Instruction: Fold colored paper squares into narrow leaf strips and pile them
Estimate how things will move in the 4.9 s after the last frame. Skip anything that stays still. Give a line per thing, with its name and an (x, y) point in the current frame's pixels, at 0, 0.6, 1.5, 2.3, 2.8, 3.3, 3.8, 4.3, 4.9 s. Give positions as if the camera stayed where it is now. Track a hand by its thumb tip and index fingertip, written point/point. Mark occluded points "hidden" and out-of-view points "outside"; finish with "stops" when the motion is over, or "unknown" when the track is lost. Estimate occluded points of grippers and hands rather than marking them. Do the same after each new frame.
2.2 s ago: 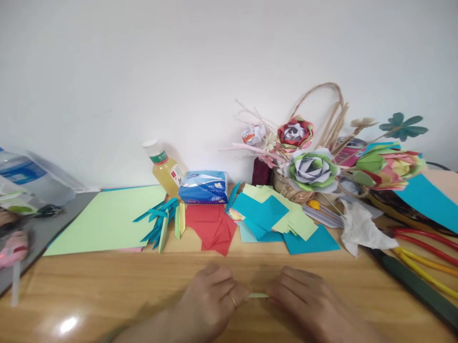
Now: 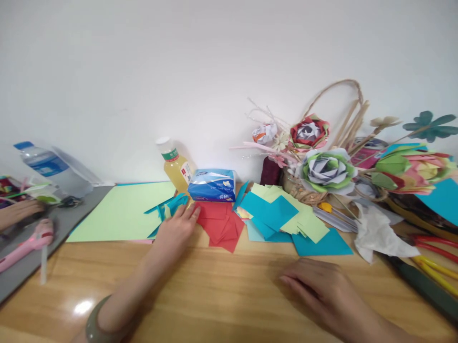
light green folded paper strip: (189, 204) (187, 208) (185, 215) stops
red paper piece: (212, 211) (213, 205) (260, 265) (262, 271) (262, 271) (261, 269) stops
left hand: (183, 222)/(200, 208) (199, 217)/(207, 209) (247, 274)/(249, 279) (242, 269)/(242, 273) (240, 268)/(240, 271) (232, 270)/(238, 278) (233, 266)/(238, 276) (248, 274)/(256, 272) (253, 295)/(256, 279)
right hand: (286, 275)/(284, 286) (287, 276)/(284, 284) (287, 279)/(279, 280) (288, 273)/(295, 286) (283, 268)/(292, 281) (283, 263)/(293, 279) (283, 261)/(292, 277) (284, 263)/(292, 278) (280, 314)/(256, 284)

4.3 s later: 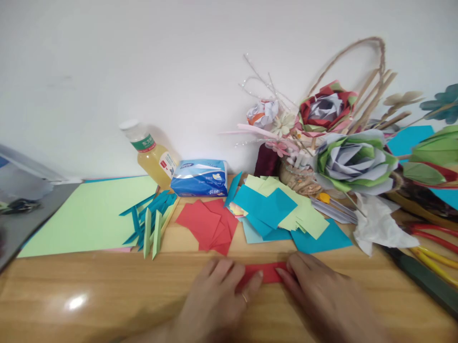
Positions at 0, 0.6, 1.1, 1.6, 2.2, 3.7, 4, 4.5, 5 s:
red paper piece: (260, 272) (259, 271) (256, 274) (255, 276) (271, 282) (264, 313) (270, 324) (270, 300) (261, 314)
left hand: (244, 278)/(252, 275) (249, 300)/(252, 281) (240, 318)/(241, 291) (247, 301)/(248, 280) (251, 277)/(247, 283) (278, 337)/outside (279, 324)/outside (272, 306)/outside unknown
right hand: (284, 266)/(292, 279) (281, 323)/(253, 290) outside/(283, 275) (284, 302)/(261, 281) (293, 255)/(271, 251) (270, 293)/(278, 309) (270, 308)/(274, 330) (283, 274)/(283, 295) (281, 280)/(283, 303)

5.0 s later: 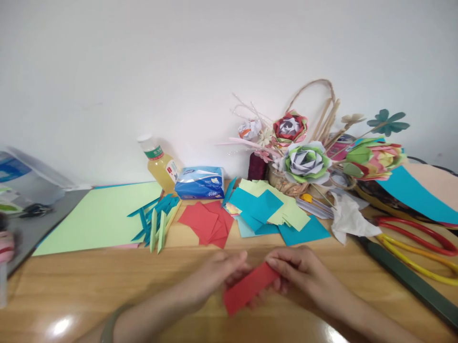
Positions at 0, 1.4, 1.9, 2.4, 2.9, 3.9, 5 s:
red paper piece: (251, 287) (257, 250) (245, 255) (246, 278) (259, 259) (261, 266) (259, 263)

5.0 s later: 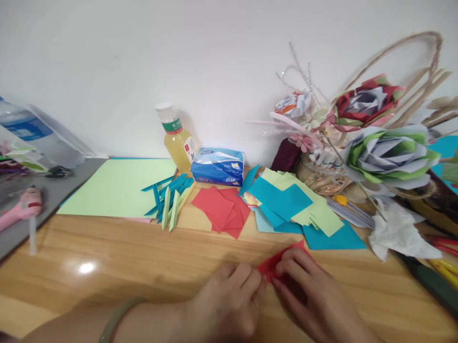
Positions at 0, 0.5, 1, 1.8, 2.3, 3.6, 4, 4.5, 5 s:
red paper piece: (278, 263) (284, 265) (276, 303) (282, 311) (281, 313) (282, 315) (281, 317) (280, 315) (280, 312)
left hand: (256, 293)/(258, 287) (255, 295)/(256, 287) (263, 278)/(260, 271) (265, 274)/(259, 269) (264, 276)/(257, 265) (266, 276)/(256, 267) (261, 274)/(265, 261) (264, 277)/(262, 263) (258, 274)/(260, 259)
right hand: (280, 276)/(277, 282) (310, 307)/(281, 290) unknown

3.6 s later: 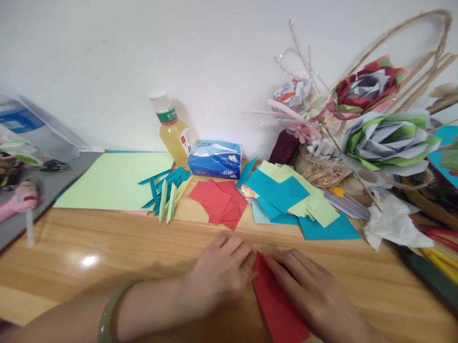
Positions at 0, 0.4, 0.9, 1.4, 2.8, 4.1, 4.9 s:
red paper piece: (276, 301) (276, 302) (275, 301) (275, 298) (273, 250) (275, 259) (273, 295)
left hand: (262, 265)/(252, 257) (257, 263)/(261, 251) (260, 266)/(258, 253) (255, 263)/(257, 249) (254, 273)/(253, 273) (253, 260)/(255, 255) (260, 260)/(254, 262)
right hand: (284, 276)/(265, 261) (287, 279)/(265, 262) (281, 276)/(265, 264) (299, 279)/(281, 275) (279, 262)/(283, 276) (288, 293)/(263, 284) (274, 258)/(267, 249)

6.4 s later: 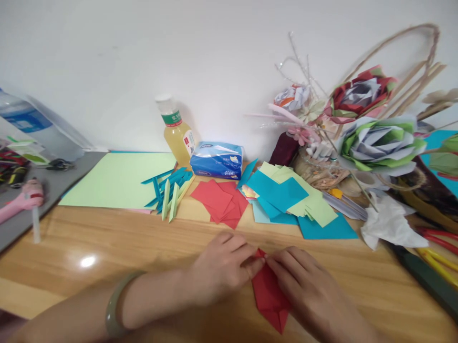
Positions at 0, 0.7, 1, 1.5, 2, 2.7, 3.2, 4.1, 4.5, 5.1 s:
red paper piece: (270, 291) (267, 292) (266, 286) (267, 256) (267, 254) (271, 253) (271, 249) stops
left hand: (260, 261)/(257, 262) (255, 267)/(259, 261) (252, 261)/(253, 259) (257, 262)/(257, 260) (252, 258)/(248, 260) (258, 255)/(258, 259) (257, 251)/(257, 259) (254, 246)/(253, 255) (255, 250)/(251, 256) (249, 253)/(253, 254)
right hand: (279, 272)/(264, 264) (286, 275)/(266, 262) (304, 289)/(293, 297) (307, 275)/(285, 266) (294, 273)/(286, 276) (296, 263)/(289, 266) (294, 259)/(292, 268) (289, 255)/(290, 263) (292, 251)/(289, 258) (297, 259)/(278, 257)

